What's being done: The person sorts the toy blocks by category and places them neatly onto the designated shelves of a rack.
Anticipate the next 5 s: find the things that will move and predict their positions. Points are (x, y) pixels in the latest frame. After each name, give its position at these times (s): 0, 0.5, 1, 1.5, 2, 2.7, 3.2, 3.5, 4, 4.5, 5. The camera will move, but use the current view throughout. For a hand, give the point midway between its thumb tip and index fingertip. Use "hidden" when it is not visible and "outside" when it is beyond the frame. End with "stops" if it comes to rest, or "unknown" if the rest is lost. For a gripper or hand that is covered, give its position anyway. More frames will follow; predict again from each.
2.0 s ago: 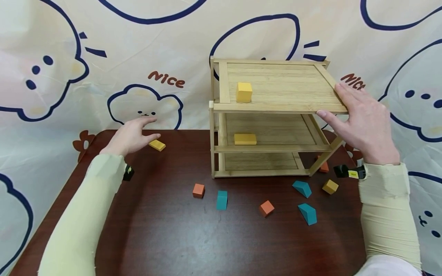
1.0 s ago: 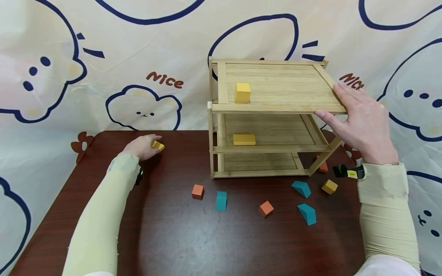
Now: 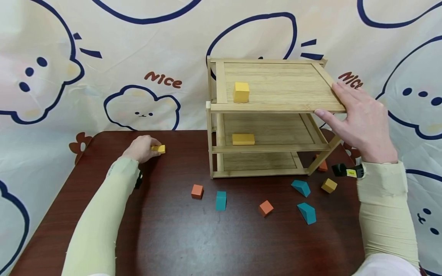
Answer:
flat yellow rectangular block: (159, 149) (159, 147) (160, 145) (161, 145) (164, 145) (165, 146) (166, 147) (168, 149) (172, 154) (177, 161) (184, 166)
left hand: (155, 150) (155, 148) (158, 146) (160, 145) (164, 146) (164, 148) (166, 149) (169, 151) (173, 156) (178, 163) (185, 169)

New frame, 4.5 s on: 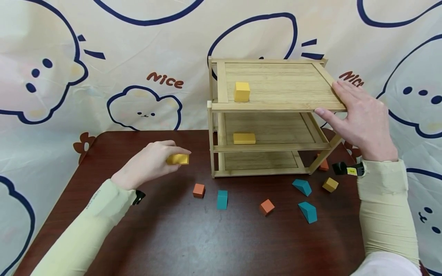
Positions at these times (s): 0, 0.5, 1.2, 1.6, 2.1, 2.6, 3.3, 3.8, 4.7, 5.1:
flat yellow rectangular block: (179, 159) (186, 165) (198, 172) (205, 175) (217, 176) (232, 178) (243, 174) (253, 165) (267, 145) (274, 137)
left hand: (180, 162) (187, 167) (199, 174) (206, 176) (219, 177) (232, 177) (243, 174) (253, 165) (269, 144) (276, 138)

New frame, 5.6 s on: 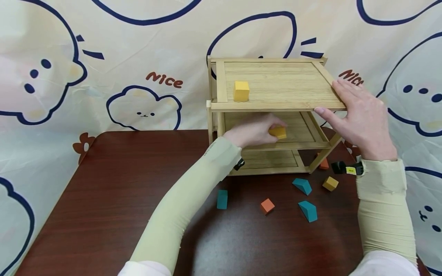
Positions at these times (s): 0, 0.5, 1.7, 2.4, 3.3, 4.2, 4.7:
left hand: (277, 133) (274, 136) (270, 132) (257, 152) (225, 179) (192, 180) (195, 182)

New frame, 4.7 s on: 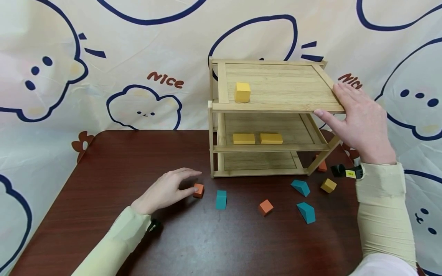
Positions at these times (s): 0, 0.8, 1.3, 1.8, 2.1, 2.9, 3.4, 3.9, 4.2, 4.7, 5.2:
orange cube block: (198, 191) (198, 190) (198, 186) (198, 185) (200, 184) (202, 181) (208, 180) (214, 178) (221, 175) (231, 169) (237, 161)
left hand: (195, 181) (200, 187) (199, 187) (199, 186) (200, 185) (202, 182) (208, 182) (215, 180) (222, 176) (232, 170) (239, 163)

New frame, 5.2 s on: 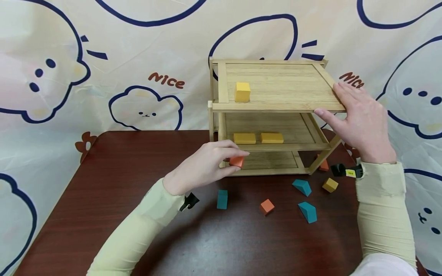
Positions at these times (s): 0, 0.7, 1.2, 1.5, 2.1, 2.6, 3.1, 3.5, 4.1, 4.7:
orange cube block: (236, 161) (249, 148) (260, 130) (266, 116) (271, 99) (271, 83) (268, 87) (269, 89) (270, 93) (270, 93)
left hand: (239, 162) (252, 150) (266, 132) (272, 118) (276, 99) (276, 82) (273, 86) (273, 88) (276, 84) (260, 69)

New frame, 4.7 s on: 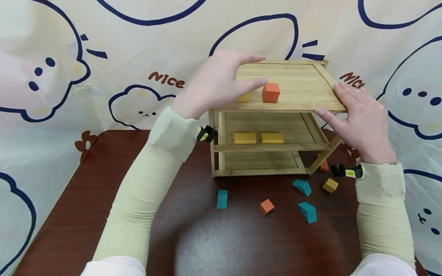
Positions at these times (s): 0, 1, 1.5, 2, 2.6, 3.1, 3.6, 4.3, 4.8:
left hand: (261, 69) (231, 85) (234, 91) stops
right hand: (321, 95) (321, 95) (321, 95) (322, 96) (327, 98) (310, 120) (294, 140) (248, 164) (227, 176)

